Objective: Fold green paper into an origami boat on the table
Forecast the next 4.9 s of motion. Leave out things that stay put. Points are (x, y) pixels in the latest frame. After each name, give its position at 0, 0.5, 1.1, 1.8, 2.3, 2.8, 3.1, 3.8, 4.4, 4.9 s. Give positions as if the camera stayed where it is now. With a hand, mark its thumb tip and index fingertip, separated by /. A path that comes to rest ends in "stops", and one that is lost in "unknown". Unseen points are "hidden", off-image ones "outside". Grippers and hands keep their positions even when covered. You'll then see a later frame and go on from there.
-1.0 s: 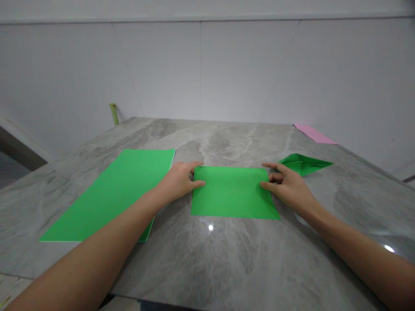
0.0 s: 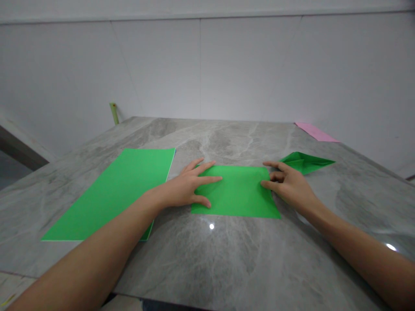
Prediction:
left hand: (209, 206)/(221, 180) (210, 203)/(220, 178) (208, 179)/(207, 161) (200, 173)/(202, 164) (200, 175)/(202, 164) (200, 175)/(202, 164) (200, 177)/(202, 164) (202, 180)/(201, 162) stops

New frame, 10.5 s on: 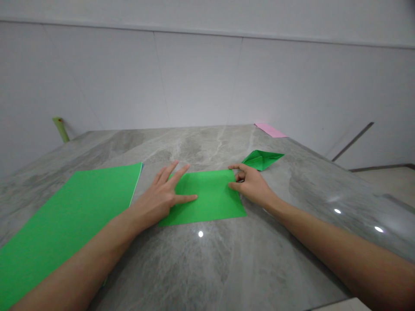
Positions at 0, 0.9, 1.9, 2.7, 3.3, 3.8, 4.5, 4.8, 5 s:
left hand: (172, 193)/(194, 197) (191, 217)/(219, 221) (192, 216)/(216, 216) (192, 221)/(214, 220) (192, 221)/(212, 219) (194, 207)/(201, 187) (196, 205)/(200, 185) (198, 198)/(191, 177) (195, 199)/(187, 178)
right hand: (232, 186)/(227, 171) (232, 186)/(227, 170) (231, 186)/(227, 169) (231, 186)/(227, 169) (211, 203)/(198, 183) (199, 211)/(199, 183) (201, 208)/(199, 183) stops

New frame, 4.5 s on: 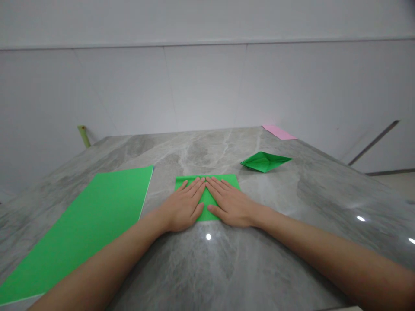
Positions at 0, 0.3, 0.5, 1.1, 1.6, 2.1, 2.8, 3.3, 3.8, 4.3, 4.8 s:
folded green paper sheet: (207, 196) (208, 195) (206, 196) (206, 195) (206, 194) (207, 196) (211, 201) (217, 194) (206, 195) (198, 229) (198, 228)
left hand: (203, 205)/(206, 185) (205, 198)/(198, 178) (202, 199)/(194, 179) (199, 196)/(196, 180) (200, 193)/(202, 180) (190, 187)/(185, 179) (200, 201)/(202, 186) (200, 195)/(197, 171) (180, 176)/(180, 171) (211, 219)/(208, 192) (205, 210)/(206, 191)
right hand: (207, 208)/(205, 184) (208, 207)/(206, 184) (208, 207)/(206, 184) (210, 195)/(212, 178) (200, 195)/(200, 177) (218, 195)/(219, 177) (227, 190)/(235, 182) (233, 175)/(239, 159) (228, 185)/(227, 184) (224, 208)/(224, 212) (227, 212)/(230, 220)

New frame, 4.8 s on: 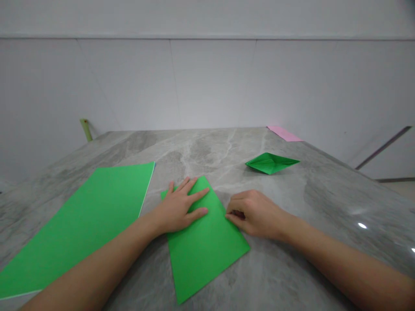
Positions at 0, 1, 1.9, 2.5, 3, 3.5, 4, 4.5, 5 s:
folded green paper sheet: (199, 231) (203, 241) (203, 242) (203, 239) (203, 240) (203, 236) (202, 239) stops
left hand: (206, 211)/(209, 191) (213, 247)/(227, 221) unknown
right hand: (230, 215)/(233, 223) (240, 229)/(245, 236) (226, 209)/(231, 216) (222, 198)/(221, 202) (219, 192)/(217, 192) (219, 193)/(220, 195) (217, 192)/(219, 195) (220, 197)/(218, 197) (224, 209)/(227, 213)

